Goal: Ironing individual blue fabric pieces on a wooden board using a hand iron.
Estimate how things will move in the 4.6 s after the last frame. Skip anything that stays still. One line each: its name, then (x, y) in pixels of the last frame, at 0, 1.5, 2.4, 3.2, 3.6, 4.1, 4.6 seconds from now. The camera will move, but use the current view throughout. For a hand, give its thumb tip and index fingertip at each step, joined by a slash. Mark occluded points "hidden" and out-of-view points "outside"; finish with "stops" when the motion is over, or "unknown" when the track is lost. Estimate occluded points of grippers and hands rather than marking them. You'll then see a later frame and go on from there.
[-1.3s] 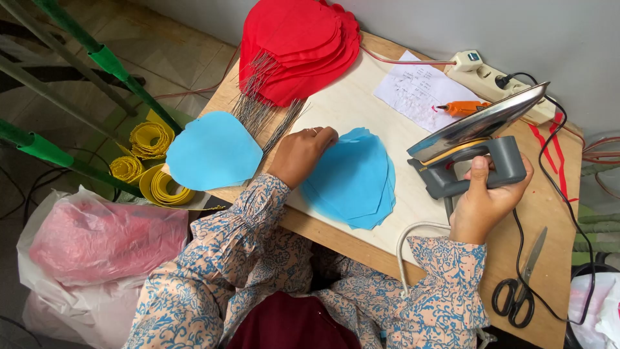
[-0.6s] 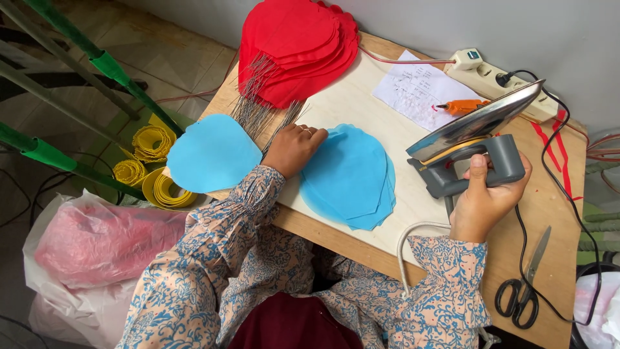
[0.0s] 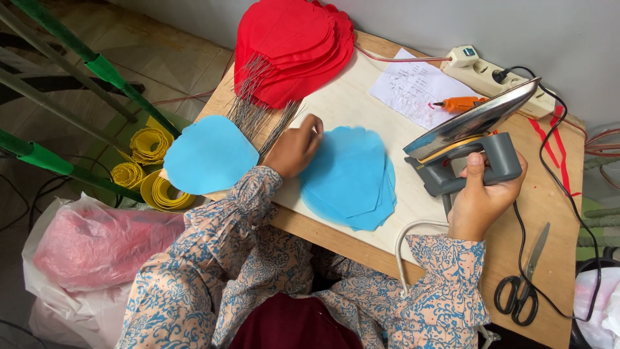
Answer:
grey hand iron: (471, 141) (468, 148) (471, 136) (505, 137) (406, 134) (409, 134) (415, 135)
blue fabric petal: (343, 172) (207, 143) (199, 156) stops
left hand: (320, 137)/(319, 134) (176, 142)/(155, 120) (312, 217)/(310, 192) (348, 236)/(346, 205) (348, 237)/(351, 203) (347, 236)/(349, 203) (375, 191)/(370, 168)
right hand: (477, 154)/(500, 151) (482, 151)/(501, 151) (493, 138)/(502, 137) (571, 132)/(542, 144) (414, 119)/(411, 115) (431, 126)/(418, 120) (428, 112)/(425, 125)

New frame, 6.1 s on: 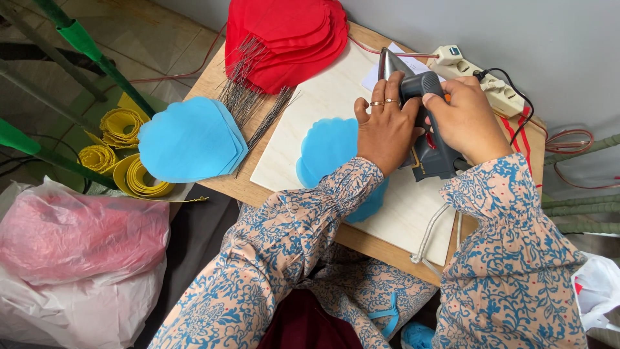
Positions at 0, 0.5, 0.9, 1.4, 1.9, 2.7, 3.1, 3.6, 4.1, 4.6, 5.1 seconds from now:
grey hand iron: (421, 118) (426, 124) (402, 154) (414, 155) (410, 142) (392, 146) (440, 144) (453, 143) (456, 145) (443, 142) (468, 140)
stack of blue fabric petals: (334, 155) (334, 155) (334, 155) (334, 155) (334, 155) (334, 155) (334, 155) (346, 168) (351, 160) (348, 170) (374, 174)
left hand: (416, 131)/(414, 106) (391, 186)/(388, 159) (349, 219)/(341, 177) (347, 218)/(341, 176) (344, 187)/(338, 160) (344, 185)/(318, 147) (331, 152)/(314, 109) (324, 148)/(335, 111) (337, 133)/(346, 102) (325, 163)/(341, 143) (381, 166)/(384, 140)
right hand: (433, 97)/(435, 94) (439, 95)/(443, 115) (387, 136)/(416, 136) (403, 138)/(433, 143) (402, 116)/(426, 122) (383, 119)/(409, 122) (437, 115)/(460, 122) (456, 114)/(478, 126) (457, 115)/(480, 126) (444, 115)/(471, 128) (472, 111)/(503, 131)

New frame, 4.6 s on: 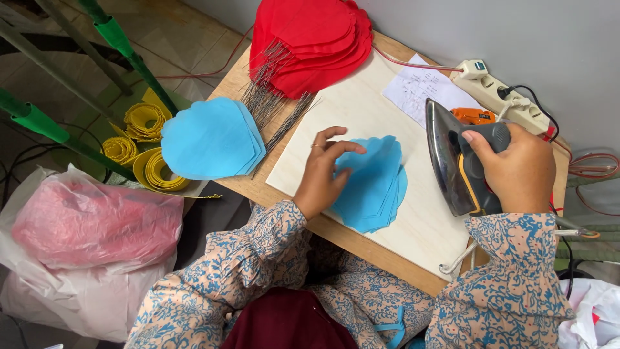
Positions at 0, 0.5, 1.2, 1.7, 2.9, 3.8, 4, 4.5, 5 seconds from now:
grey hand iron: (465, 159) (491, 159) (425, 163) (381, 163) (407, 155) (380, 156) (382, 163) (427, 149) (363, 169)
stack of blue fabric petals: (369, 182) (395, 189) (349, 178) stops
left hand: (343, 171)/(362, 153) (401, 179)/(406, 154) (363, 227)/(364, 201) (362, 238)/(355, 208) (360, 245)/(360, 199) (357, 245)/(356, 216) (357, 245)/(357, 216) (355, 243)/(360, 209) (341, 232)/(341, 199)
right hand: (468, 132)/(495, 146) (498, 130)/(528, 152) (417, 139)/(445, 144) (374, 140)/(401, 141) (401, 133)/(427, 132) (375, 132)/(402, 137) (378, 141)/(406, 147) (424, 125)/(454, 130) (357, 149)/(386, 149)

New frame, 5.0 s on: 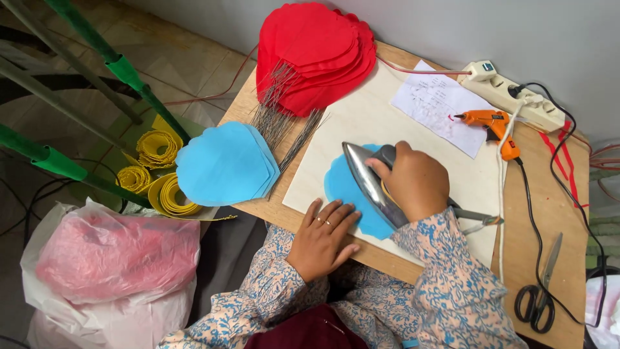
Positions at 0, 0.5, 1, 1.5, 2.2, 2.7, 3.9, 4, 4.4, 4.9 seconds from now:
grey hand iron: (380, 182) (379, 178) (379, 183) (381, 193) (394, 207) (400, 218) (523, 213) (525, 213) (522, 214) (511, 214)
blue fabric petal: (353, 192) (353, 192) (353, 192) (353, 192) (353, 192) (353, 192) (389, 190) (391, 185) (345, 151) (217, 155)
left hand: (363, 248)/(359, 214) (356, 241)/(358, 214) (354, 240)/(356, 216) (296, 207)/(302, 196) (356, 160)/(359, 150) (360, 158)/(360, 150) (368, 149)/(366, 147) (369, 143)/(370, 141) (328, 113)/(331, 106) (194, 122)/(193, 119)
right hand: (371, 162)/(401, 160) (373, 155)/(400, 158) (373, 160)/(400, 164) (369, 180)/(390, 168) (382, 216)/(391, 193) (389, 228)/(398, 203) (575, 233)/(541, 246) (572, 232)/(538, 245) (565, 232)/(531, 244) (558, 227)/(532, 237)

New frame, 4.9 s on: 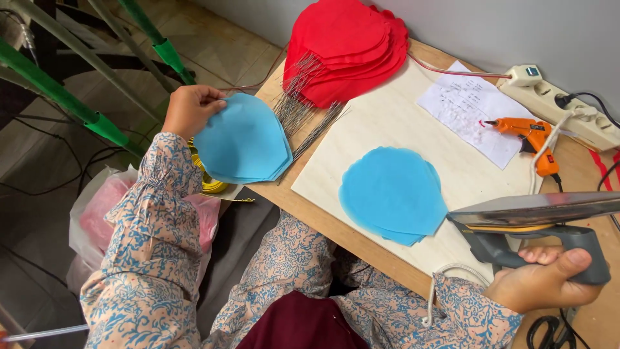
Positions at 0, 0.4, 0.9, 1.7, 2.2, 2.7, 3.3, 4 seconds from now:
grey hand iron: (535, 231) (510, 202) (395, 197) (394, 192) (393, 195) (395, 200) (400, 214) (481, 196)
left hand: (224, 104)/(224, 101) (304, 169)/(312, 165) (365, 251)/(368, 230) (363, 252)/(369, 221) (335, 227)/(339, 208) (367, 169)/(373, 164) (368, 164)/(375, 160) (363, 189)/(373, 183)
right hand: (587, 251)/(557, 260) (546, 200)/(550, 213) (386, 183)/(409, 173) (384, 182)/(410, 170) (385, 188)/(408, 174) (385, 201)/(403, 183) (389, 220)/(406, 200) (470, 171)/(505, 177)

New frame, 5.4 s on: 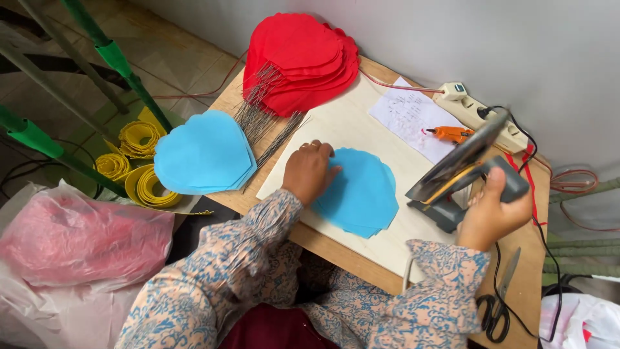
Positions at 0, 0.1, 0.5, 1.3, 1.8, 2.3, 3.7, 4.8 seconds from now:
grey hand iron: (465, 174) (467, 179) (472, 189) (475, 193) (475, 192) (476, 191) (472, 192) (478, 193)
blue fabric petal: (356, 190) (356, 190) (360, 188) (364, 182) (312, 134) (334, 158) (215, 148) (215, 148)
blue fabric petal: hidden hidden hidden hidden (337, 183) (338, 198) (338, 198) (363, 175)
left hand: (340, 168)/(329, 156) (342, 170)/(319, 155) (338, 175)/(329, 156) (337, 159)/(337, 158) (258, 114)/(261, 115) (297, 148)/(324, 145) (196, 111)/(178, 83) (339, 185)/(340, 177)
right hand: (498, 168)/(495, 181) (501, 179)/(496, 194) (506, 199)/(487, 214) (510, 206)/(486, 219) (511, 207)/(488, 218) (510, 206)/(491, 216) (509, 208)/(495, 216) (513, 209)/(490, 221)

